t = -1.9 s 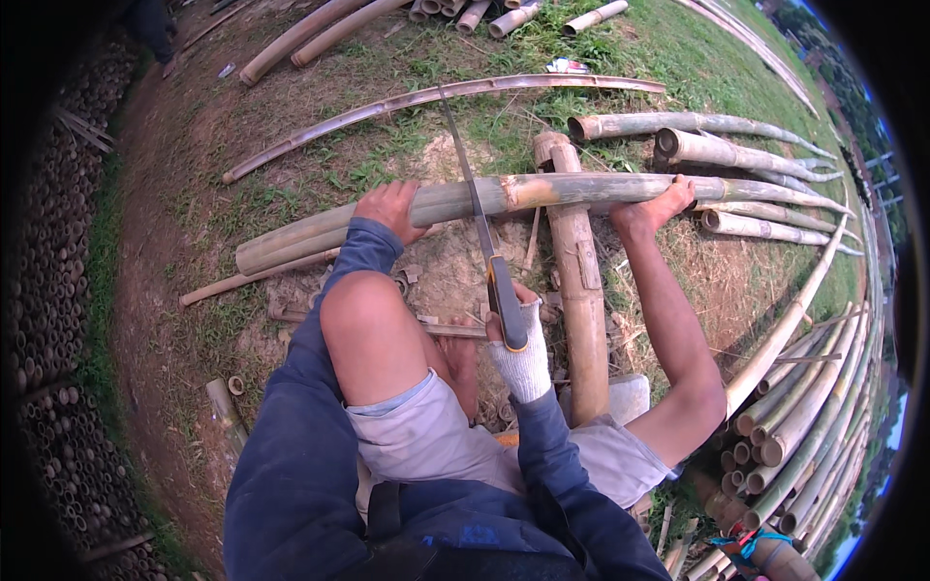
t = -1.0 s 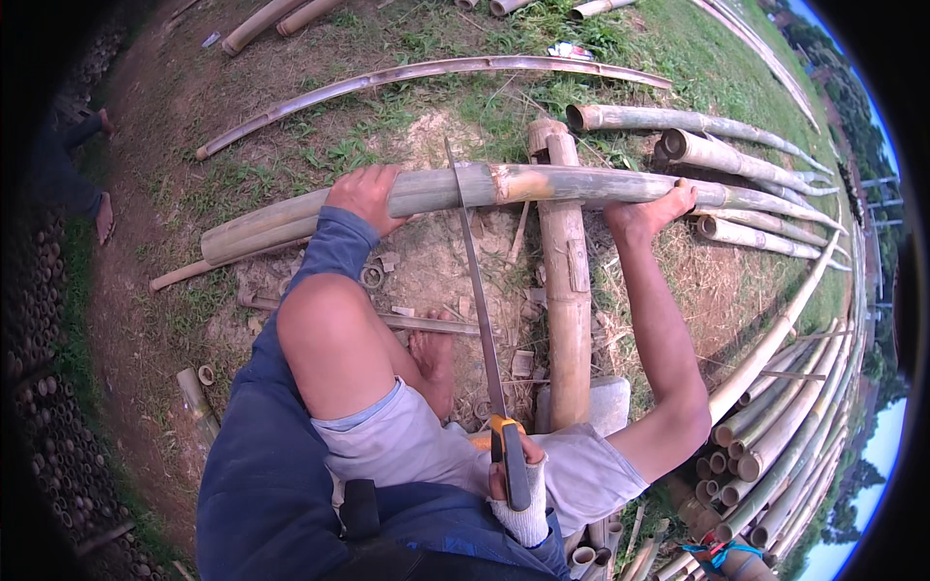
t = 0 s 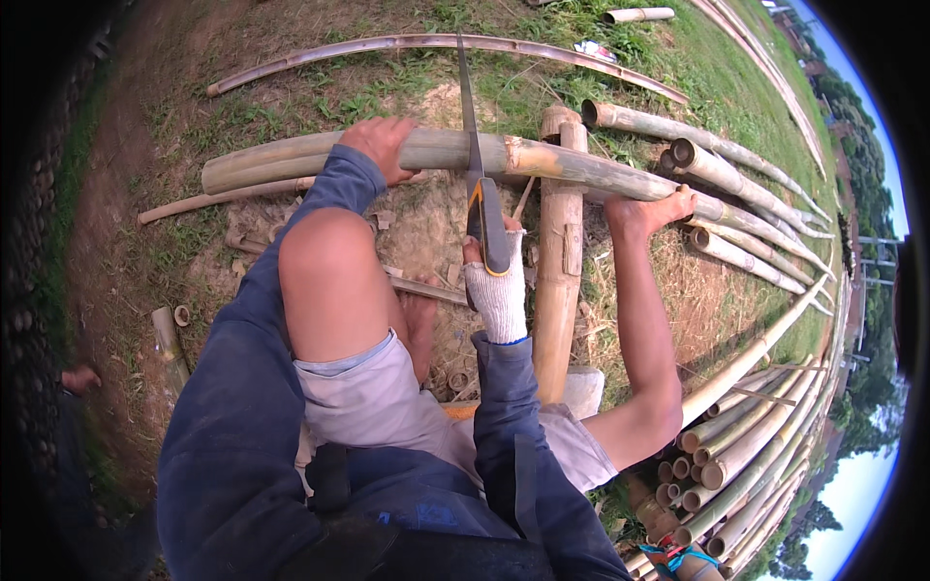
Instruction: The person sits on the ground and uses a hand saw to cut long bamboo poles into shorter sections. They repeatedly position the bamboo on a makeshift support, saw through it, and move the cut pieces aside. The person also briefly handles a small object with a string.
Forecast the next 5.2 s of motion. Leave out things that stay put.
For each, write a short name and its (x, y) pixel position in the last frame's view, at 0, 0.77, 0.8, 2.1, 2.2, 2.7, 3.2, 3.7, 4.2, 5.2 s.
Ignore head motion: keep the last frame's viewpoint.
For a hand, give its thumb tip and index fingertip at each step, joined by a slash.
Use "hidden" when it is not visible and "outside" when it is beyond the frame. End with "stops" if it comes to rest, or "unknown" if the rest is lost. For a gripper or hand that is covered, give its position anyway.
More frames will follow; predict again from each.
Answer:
hand saw with yellow and black handle: (475, 163) (472, 194) (473, 217) (464, 185) (463, 229) (452, 201) (450, 231) (438, 220) stops
long green bamboo pole: (567, 164) (562, 171) (561, 169) (570, 167) (571, 167) (581, 165) (590, 170) (645, 181) (645, 181) (681, 189)
short bamboo tube section: hidden hidden hidden hidden hidden hidden hidden (375, 123) (558, 65) (630, 526)
left hand: (416, 172)/(410, 125) (416, 178)/(411, 133) (415, 177)/(410, 133) (409, 170)/(411, 126) (408, 171)/(410, 127) (404, 170)/(410, 125) (403, 171)/(404, 126) (390, 154)/(373, 109) (602, 12)/(589, 19) (497, 146)/(531, 102)
right hand: (466, 255)/(487, 227) (461, 290)/(483, 266) (463, 318)/(485, 292) (453, 261)/(478, 225) (457, 313)/(482, 276) (446, 285)/(474, 244) (443, 312)/(475, 272) (422, 310)/(434, 277) (459, 200)/(539, 160) (636, 550)/(636, 530)

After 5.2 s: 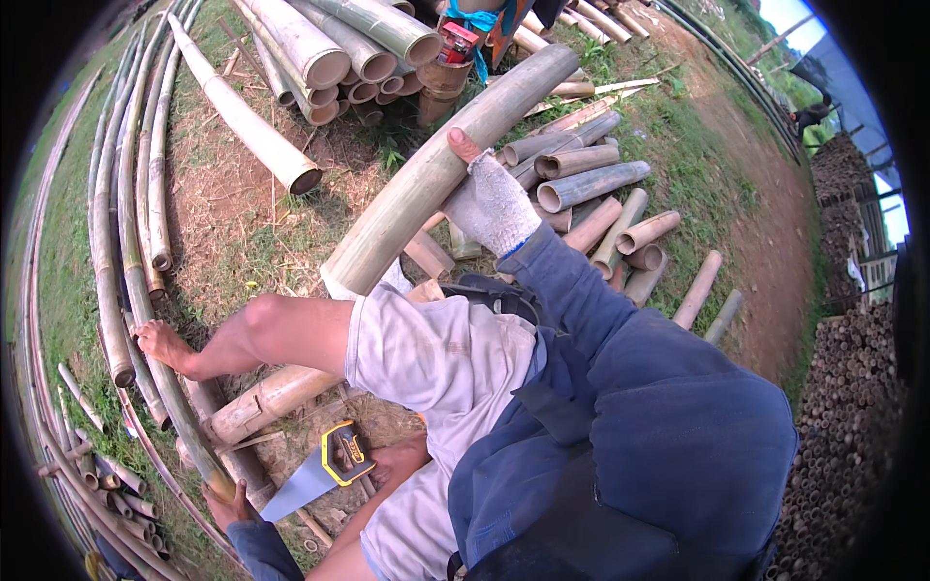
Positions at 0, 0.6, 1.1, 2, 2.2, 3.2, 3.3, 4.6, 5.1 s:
long green bamboo pole: (145, 327) (163, 364) (162, 375) (178, 426) stops
short bamboo tube section: (436, 167) (600, 182) hidden hidden hidden hidden hidden hidden hidden
long split bamboo strip: (153, 458) (153, 458) (153, 458) (153, 458) (153, 458) (172, 486) (167, 472) (198, 484) (199, 538)
thin bamboo stick: outside outside outside outside (395, 580) (425, 563) stops
left hand: (240, 483)/(200, 480) (248, 484)/(219, 485) (278, 503)/(247, 499) (361, 526)/(343, 539) (381, 524)/(373, 537) (239, 542)/(215, 550) (247, 539)/(226, 547) (271, 525)/(252, 538) (243, 561)/(236, 567)
right hand: (467, 136)/(443, 143) (547, 188)/(566, 176) (460, 219)/(458, 208) (358, 397)/(333, 388) (354, 398)/(328, 389) (348, 424)/(327, 409) (351, 429)/(333, 415) (360, 430)/(342, 420) (364, 427)/(340, 419)

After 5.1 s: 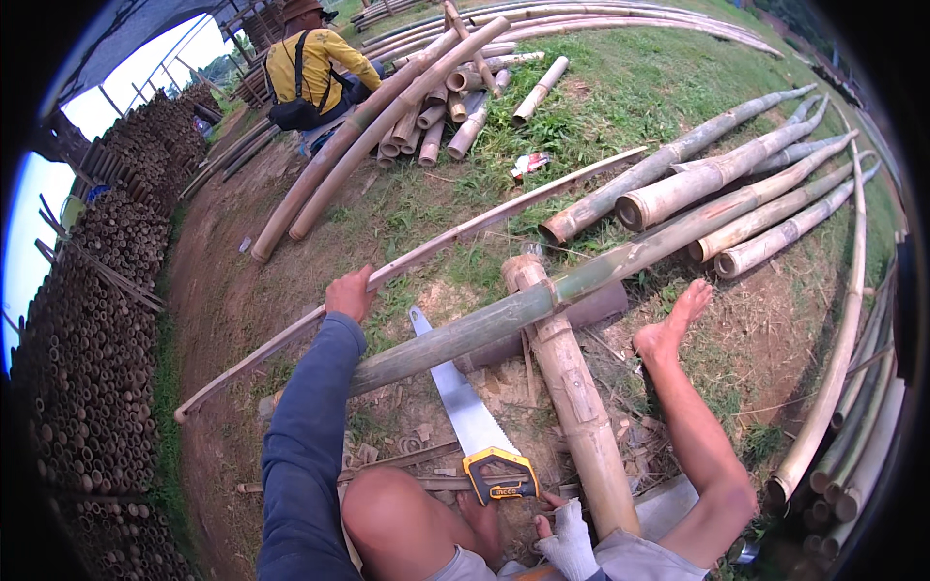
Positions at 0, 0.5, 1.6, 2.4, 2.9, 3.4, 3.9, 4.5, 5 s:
long green bamboo pole: (567, 288) (567, 288) (575, 281) (469, 331) (374, 374) (409, 353) (503, 301) (501, 305) (539, 286)
long split bamboo strip: (414, 257) (466, 249) (660, 430) (549, 464) (444, 449) (352, 407) (441, 343) (453, 345) (491, 317)
left hand: (376, 291)/(368, 276) (399, 347)/(379, 317) (477, 357)/(462, 315) (294, 445)/(272, 415) (388, 479)/(372, 458) (259, 443)/(241, 426) (314, 416)/(297, 388) (356, 412)/(337, 371) (425, 371)/(424, 319)
right hand: (538, 522)/(550, 496) (531, 525)/(544, 498) (614, 429)/(595, 435) (634, 443)/(617, 430) (602, 411)/(568, 389) (457, 367)/(434, 369) (424, 334)/(414, 339) (476, 330)/(470, 334) (490, 341)/(495, 335)

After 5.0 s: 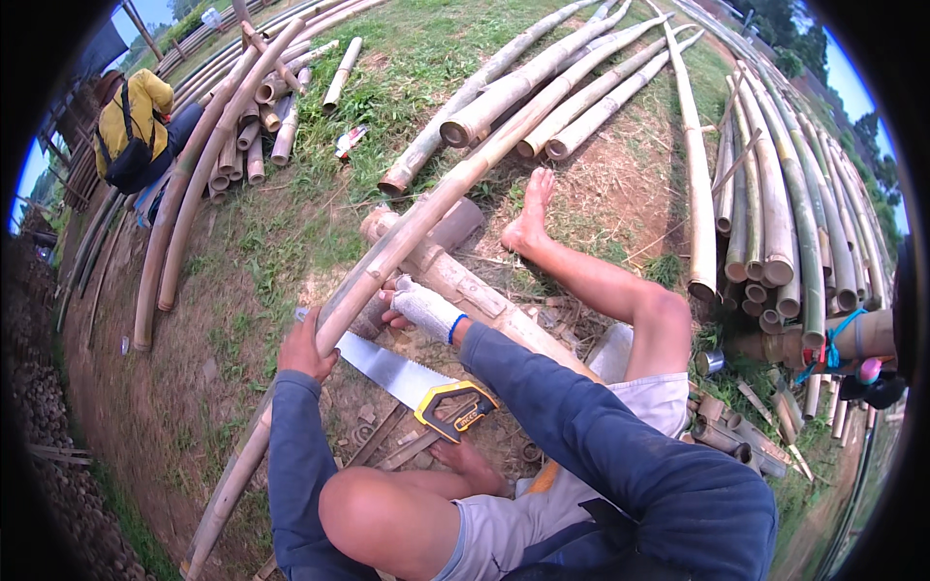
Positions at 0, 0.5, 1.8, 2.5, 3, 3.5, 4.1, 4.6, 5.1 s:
hand saw with yellow and black handle: (403, 378) (399, 377) (493, 411) (416, 289) (410, 309) (366, 272) (369, 285) (377, 293) (360, 330)
long green bamboo pole: (400, 232) (407, 227) (352, 304) (353, 294) (352, 292) (353, 293) (363, 272) (358, 284) (349, 313)
long split bamboo strip: (371, 279) (366, 286) (304, 343) (298, 338) (299, 332) (301, 329) (293, 349) (298, 526) (298, 526)
left hand: (337, 354)/(314, 307) (331, 359)/(310, 315) (258, 454)/(229, 429) (325, 363)/(290, 326) (330, 352)/(292, 321) (327, 352)/(291, 320) (336, 351)/(297, 313) (354, 327)/(319, 302) (344, 359)/(314, 339)
right hand: (381, 294)/(382, 290) (478, 434)/(469, 408) (590, 467)/(587, 435) (470, 372)/(467, 341) (464, 374)/(459, 329) (417, 334)/(409, 292) (419, 340)/(408, 300) (436, 344)/(427, 306) (420, 381)/(415, 342)

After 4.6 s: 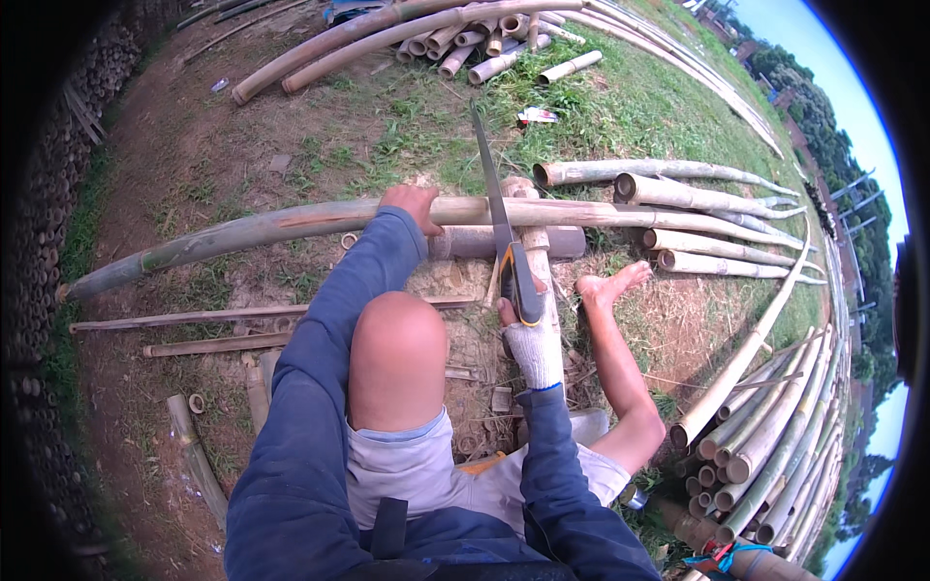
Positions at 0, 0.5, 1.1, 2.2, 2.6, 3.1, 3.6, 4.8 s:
hand saw with yellow and black handle: (501, 229) (467, 240) (475, 287) (459, 241) (481, 365) (474, 345) (461, 220) (458, 214)
long green bamboo pole: (465, 212) (437, 225) (433, 228) (451, 228) (453, 226) (455, 223) (444, 225) (438, 223)
left hand: (439, 237)/(430, 196) (411, 250)/(401, 216) (407, 253)/(399, 214) (400, 255)/(392, 214) (400, 252)/(392, 215) (400, 252)/(392, 213) (402, 249)/(393, 212) (406, 248)/(395, 211)
right hand: (502, 301)/(522, 271) (466, 315)/(487, 287) (477, 376)/(497, 343) (450, 294)/(471, 260) (487, 457)/(509, 416) (469, 408)/(493, 368) (456, 298)/(473, 268) (460, 286)/(476, 259)

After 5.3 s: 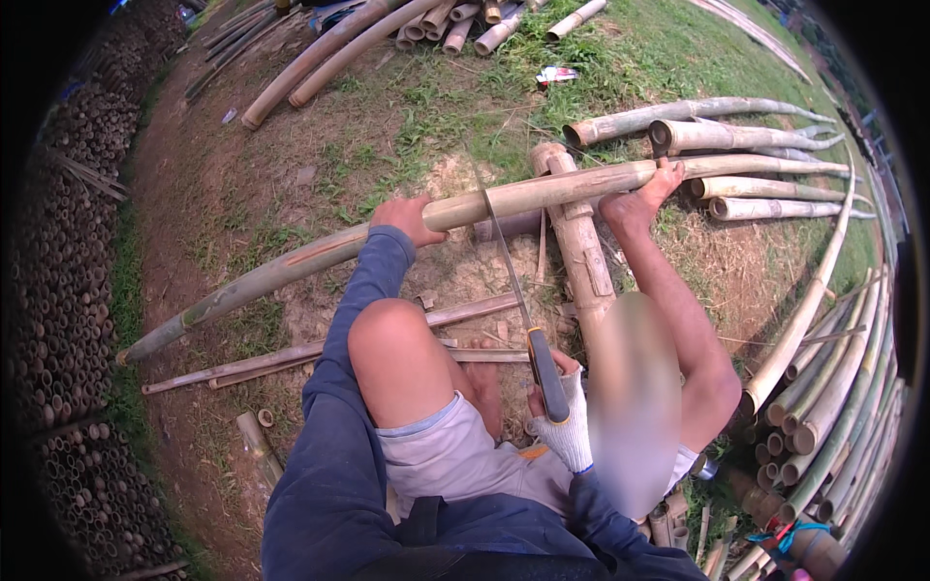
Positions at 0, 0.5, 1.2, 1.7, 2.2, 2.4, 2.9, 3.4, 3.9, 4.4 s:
hand saw with yellow and black handle: (520, 302) (532, 365) (538, 365) (523, 316) (498, 230) (529, 327) (500, 240) (488, 208) (519, 297) (529, 347)
long green bamboo pole: (472, 208) (485, 204) (485, 202) (475, 204) (474, 204) (476, 204) (493, 198) (480, 201) stops
left hand: (444, 240)/(428, 200) (441, 240)/(425, 203) (441, 238)/(425, 201) (443, 238)/(427, 202) (444, 238)/(428, 201) (442, 244)/(436, 209) (473, 230)/(462, 196) stops
right hand: (531, 388)/(547, 349) (534, 454)/(559, 411) (544, 448)/(564, 407) (533, 401)/(549, 365) (512, 310)/(525, 276) (541, 423)/(557, 387) (509, 319)/(522, 283) (502, 283)/(515, 251) (532, 372)/(544, 338) (535, 424)/(550, 386)

